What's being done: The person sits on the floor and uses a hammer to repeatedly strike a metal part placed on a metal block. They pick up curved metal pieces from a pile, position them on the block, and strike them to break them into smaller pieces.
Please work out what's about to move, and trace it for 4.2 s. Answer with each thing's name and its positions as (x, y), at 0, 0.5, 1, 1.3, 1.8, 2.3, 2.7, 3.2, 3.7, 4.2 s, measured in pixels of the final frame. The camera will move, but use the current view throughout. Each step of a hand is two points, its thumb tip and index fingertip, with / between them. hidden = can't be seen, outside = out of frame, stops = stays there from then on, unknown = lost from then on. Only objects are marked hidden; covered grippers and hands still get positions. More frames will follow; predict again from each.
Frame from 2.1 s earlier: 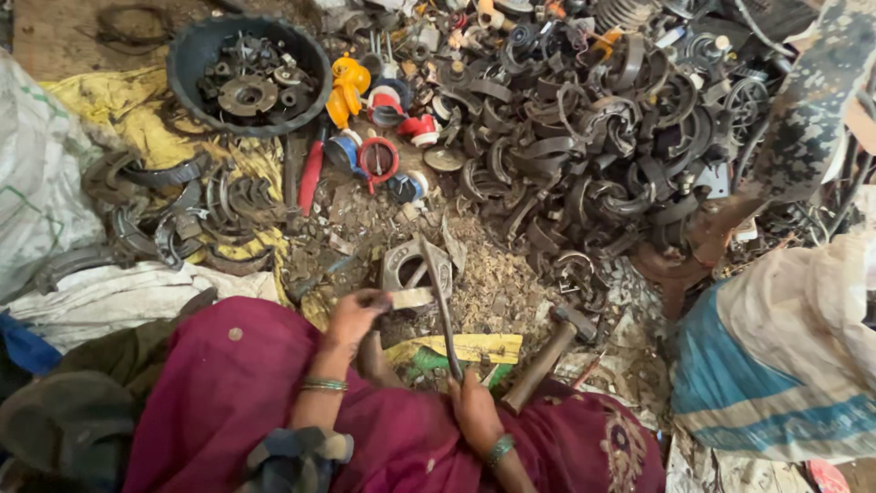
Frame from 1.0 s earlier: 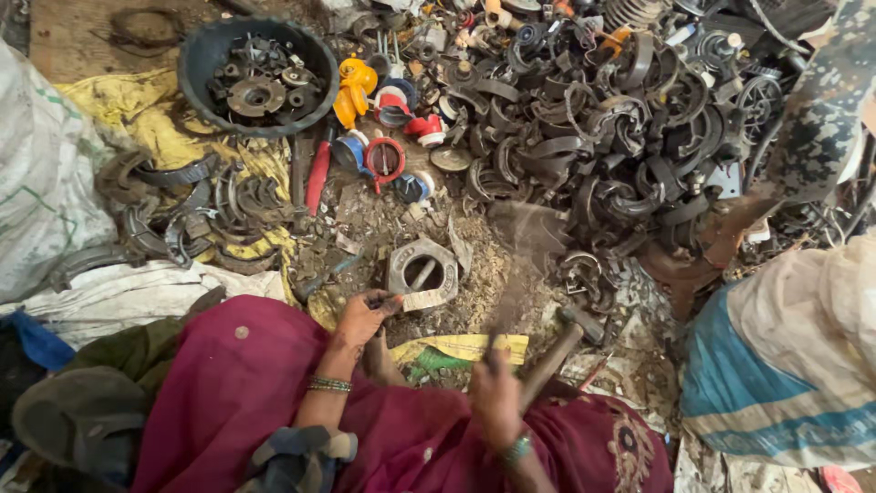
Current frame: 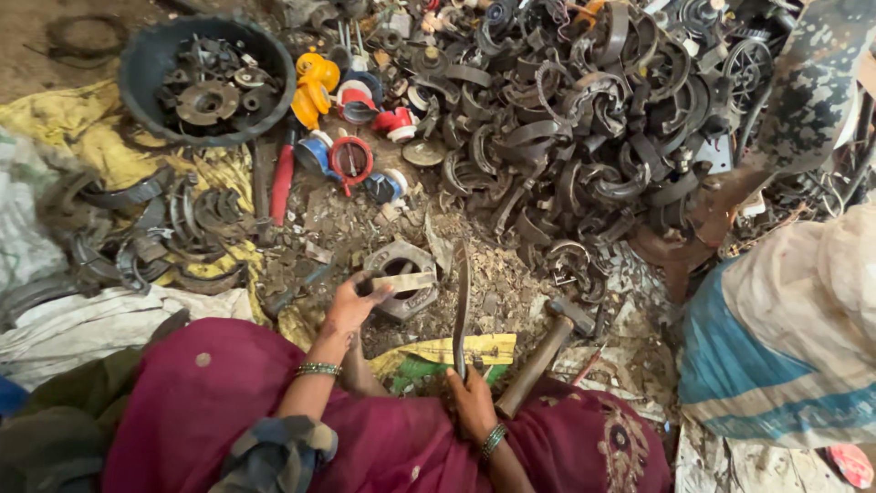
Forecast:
curved metal cleaver blade: (461, 310) (460, 311) (537, 314) (451, 303) (447, 297) (562, 303) (649, 294) (530, 259) (479, 288) (453, 296)
curved brake shoe with pale lining: (398, 283) (398, 281) (405, 282) (407, 286) stops
left hand: (392, 288)/(384, 277) (397, 287)/(385, 263) (388, 288)/(395, 267) (391, 286)/(394, 278) (389, 287)/(400, 278) (393, 288)/(402, 272) (392, 288)/(398, 276) (393, 287)/(395, 284) (388, 297)/(388, 294) (397, 285)/(393, 279)
right hand: (450, 370)/(453, 380) (447, 369)/(453, 378) (466, 383)/(469, 377) (444, 365)/(455, 365) (455, 361)/(455, 365) (475, 347)/(481, 345) (519, 344)/(513, 345) (504, 355)/(499, 358) (472, 367)/(473, 375) (450, 361)/(453, 368)

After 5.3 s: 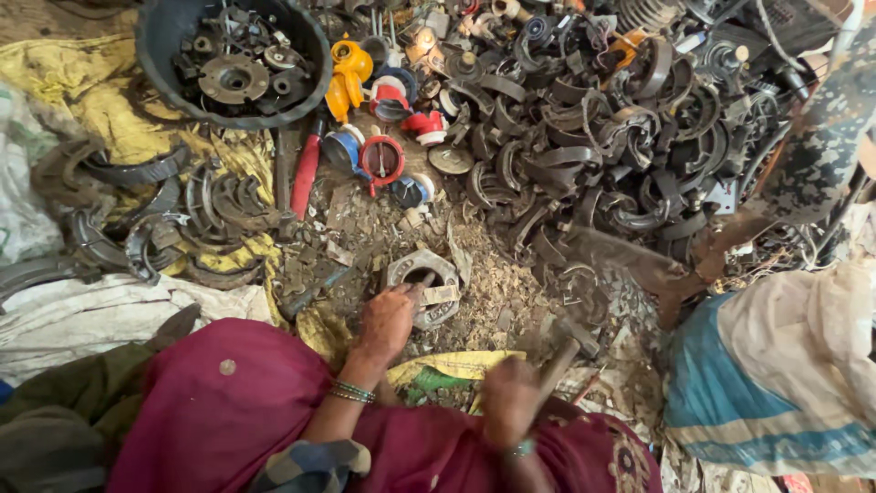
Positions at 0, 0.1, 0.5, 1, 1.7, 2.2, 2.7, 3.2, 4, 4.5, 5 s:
curved metal cleaver blade: (582, 301) (474, 306) (727, 422) (730, 347) (727, 426) (719, 310) (614, 267) (508, 276) (725, 354) (686, 293) (551, 269)
left hand: (415, 298)/(416, 287) (415, 297)/(417, 286) (415, 295)/(418, 285) (412, 294)/(409, 292) (407, 299)/(428, 273) (415, 294)/(414, 288) (402, 295)/(428, 267) (416, 295)/(400, 303) (414, 292)/(413, 285) (412, 292)/(411, 288) (407, 301)/(406, 296)
right hand: (497, 357)/(494, 357) (470, 370)/(472, 368) (588, 382)/(579, 369) (575, 360)/(563, 358) (559, 356)/(545, 355) (566, 348)/(555, 346) (532, 361)/(531, 357) (486, 360)/(484, 367) (569, 358)/(561, 349) (544, 351)/(535, 349) (517, 368)/(514, 359)

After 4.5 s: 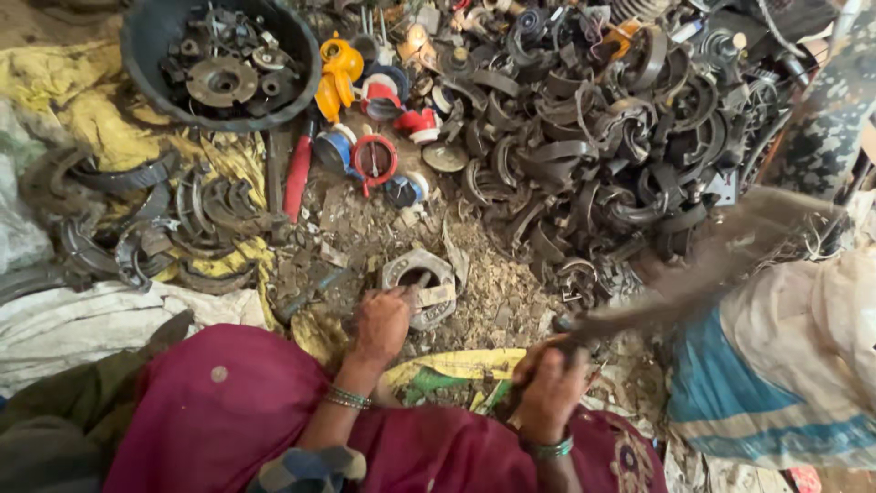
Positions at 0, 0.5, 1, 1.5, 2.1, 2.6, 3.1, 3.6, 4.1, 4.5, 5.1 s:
curved metal cleaver blade: (684, 290) (549, 267) (484, 311) (458, 311) (494, 301) (718, 407) (722, 305) (492, 303) (460, 309) (463, 316) (465, 316)
curved brake shoe with pale lining: (431, 296) (428, 291) (431, 301) (427, 294) (427, 293) (431, 294) (427, 292) (419, 291) (402, 309) (415, 309) (412, 323)
left hand: (411, 292)/(410, 288) (406, 301)/(405, 296) (409, 296)/(410, 293) (407, 295)/(418, 277) (413, 292)/(407, 303) (407, 297)/(424, 271) (408, 293)/(415, 279) (401, 305)/(406, 277) (395, 325)/(382, 296) (412, 313)/(393, 296) (411, 285)/(387, 311)
right hand: (543, 349)/(534, 348) (516, 367)/(513, 358) (472, 374)/(480, 378) (469, 368)/(476, 369) (480, 363)/(479, 370) (553, 371)/(535, 371) (572, 359)/(560, 358) (475, 378)/(476, 384) (447, 369)/(448, 383) (448, 375)/(449, 389) (452, 375)/(451, 386)

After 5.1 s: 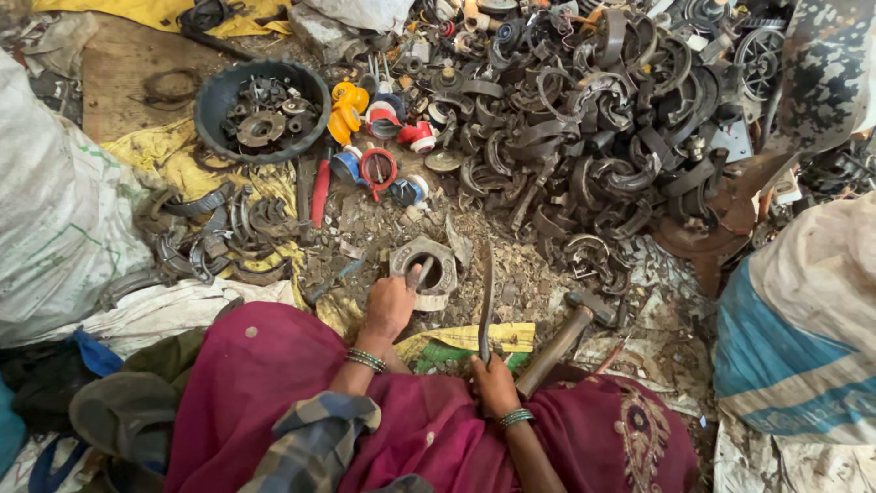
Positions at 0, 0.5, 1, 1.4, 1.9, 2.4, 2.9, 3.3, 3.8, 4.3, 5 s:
curved metal cleaver blade: (486, 301) (470, 282) (557, 252) (579, 214) (499, 247) (466, 271) (448, 272) (452, 297) (441, 295) (446, 290) (480, 283)
curved brake shoe with pale lining: (424, 303) (423, 284) (420, 293) (421, 296) (417, 287) (416, 284) (415, 283) (416, 291) (414, 292) (416, 295) (416, 301)
left hand: (417, 267)/(406, 294) (407, 255)/(399, 281) (401, 263)/(395, 292) (403, 266)/(396, 295) (397, 270)/(390, 295) (389, 258)/(387, 287) (392, 261)/(388, 289) (394, 264)/(390, 291) (395, 267)/(391, 295) stops
right hand: (475, 356)/(477, 367) (462, 359)/(472, 361) (491, 341)/(503, 333) (508, 323)/(505, 327) (481, 347)/(483, 351) (469, 362)/(480, 360) (464, 361)/(476, 360) (458, 360)/(470, 357) (454, 365)/(467, 364) (454, 347)/(463, 347) (469, 343)/(477, 344)

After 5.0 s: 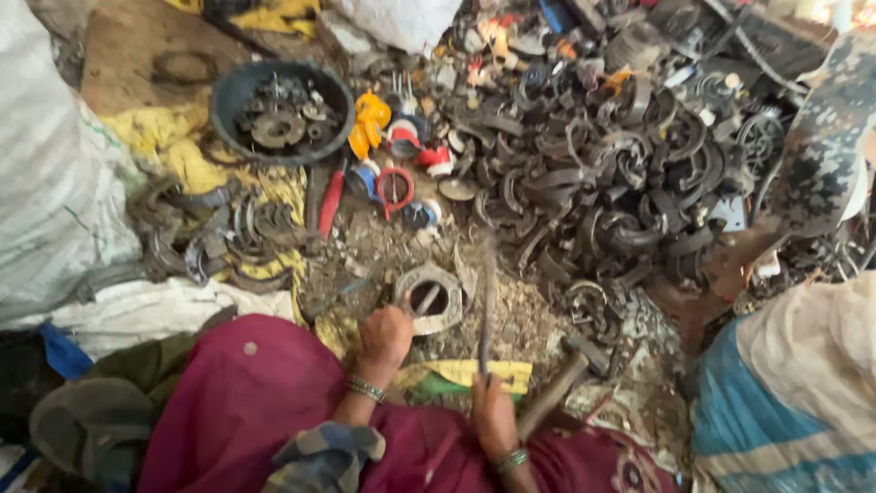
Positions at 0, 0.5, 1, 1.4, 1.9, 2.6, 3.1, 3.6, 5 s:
curved metal cleaver blade: (487, 310) (443, 325) (446, 294) (547, 274) (608, 276) (454, 324) (496, 301) (485, 314) (542, 295)
right hand: (473, 370)/(480, 372) (450, 382)/(459, 382) (454, 357)/(463, 358) (488, 355)/(485, 360) (507, 356)/(508, 355) (465, 382)/(474, 383) (475, 380)/(478, 384) (470, 390)/(480, 387) (497, 380)/(497, 382)

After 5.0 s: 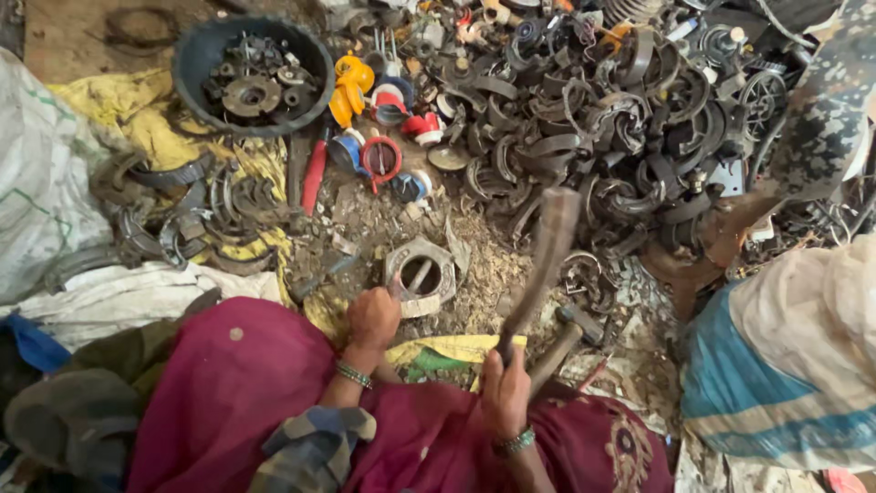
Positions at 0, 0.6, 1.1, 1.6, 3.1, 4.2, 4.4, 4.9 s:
curved metal cleaver blade: (539, 277) (534, 288) (494, 282) (517, 284) (563, 277) (494, 282) (605, 293) (564, 278)
curved brake shoe with pale lining: (415, 308) (413, 296) (414, 296) (413, 306) (404, 296) (428, 295) stops
left hand: (398, 285)/(385, 305) (386, 271)/(380, 301) (386, 274)/(380, 301) (393, 276)/(379, 298) (382, 272)/(371, 302) (414, 306)/(414, 277) (415, 306)/(408, 283) (411, 307)/(405, 290)
right hand: (494, 361)/(493, 363) (477, 359)/(479, 359) (471, 359)/(473, 361) (476, 360)/(477, 360) (499, 350)/(498, 351) (477, 359)/(473, 363) (514, 363)/(512, 358) (506, 362)/(503, 362)

